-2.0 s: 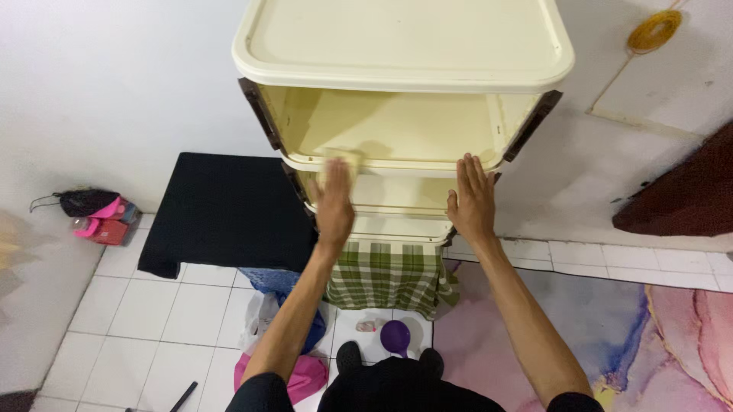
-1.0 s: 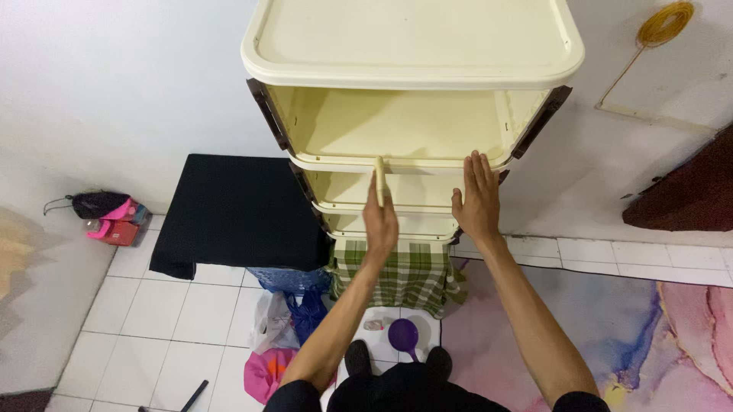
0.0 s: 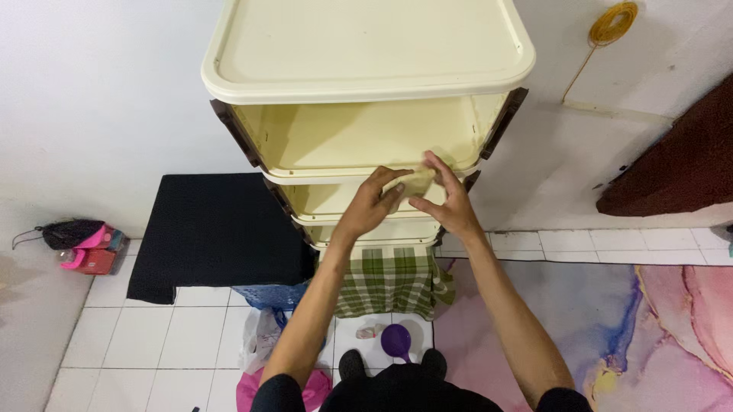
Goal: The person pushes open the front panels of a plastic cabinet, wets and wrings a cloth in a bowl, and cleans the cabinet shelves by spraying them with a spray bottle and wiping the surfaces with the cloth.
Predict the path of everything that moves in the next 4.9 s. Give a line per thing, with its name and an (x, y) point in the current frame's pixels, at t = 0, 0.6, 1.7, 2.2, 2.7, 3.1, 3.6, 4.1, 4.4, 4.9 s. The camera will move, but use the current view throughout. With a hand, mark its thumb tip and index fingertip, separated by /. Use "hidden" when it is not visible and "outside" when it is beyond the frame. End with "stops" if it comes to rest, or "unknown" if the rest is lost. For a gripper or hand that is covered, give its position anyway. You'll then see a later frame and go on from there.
pale yellow cloth: (415, 183) (459, 163) (430, 225) (423, 206) (429, 199) (433, 193) (375, 195) hidden hidden hidden
left hand: (402, 189)/(411, 172) (362, 211)/(345, 170) (364, 249)/(350, 216) (362, 219)/(349, 202) (368, 218)/(353, 203) (373, 216)/(355, 199) (368, 216)/(358, 200) stops
right hand: (412, 200)/(435, 155) (455, 179)/(443, 156) (431, 231)/(433, 224) (416, 222)/(417, 204) (411, 182)/(411, 176) (430, 206)/(424, 183) (381, 211)/(367, 194) (439, 188)/(444, 186) (409, 196)/(408, 184) (428, 177)/(428, 170)

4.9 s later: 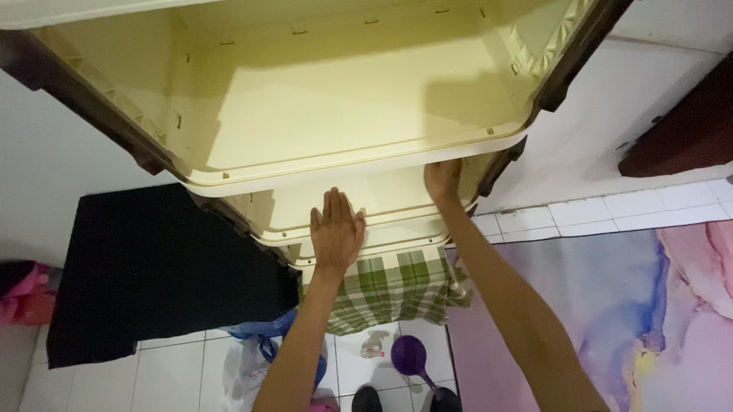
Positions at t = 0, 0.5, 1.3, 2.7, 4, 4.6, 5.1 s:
pale yellow cloth: hidden hidden hidden (433, 206) (326, 221) (266, 208) (297, 208)
left hand: (357, 213)/(339, 195) (358, 213)/(340, 194) (357, 215)/(338, 195) (355, 216)/(337, 196) (340, 243)/(329, 212) (290, 209)/(275, 182) (320, 210)/(295, 197)
right hand: (430, 152)/(429, 143) (406, 166)/(407, 155) (428, 155)/(432, 147) (429, 236)/(425, 206) (398, 225)/(395, 204) (402, 227)/(395, 204) (404, 227)/(393, 204)

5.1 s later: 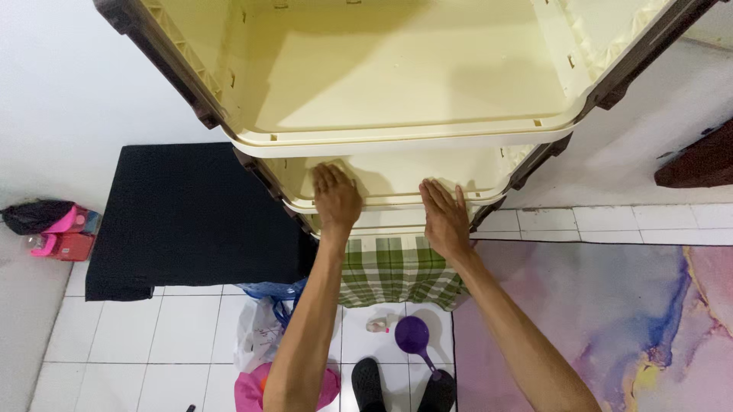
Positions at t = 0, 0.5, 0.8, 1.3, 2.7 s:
pale yellow cloth: (329, 175) (364, 167) hidden hidden hidden
left hand: (350, 180)/(328, 164) (366, 169)/(366, 165) (324, 153)/(324, 146) (390, 170)/(378, 153) (391, 143)/(392, 140)
right hand: (432, 208)/(424, 183) (422, 207)/(430, 180) (418, 209)/(436, 176) stops

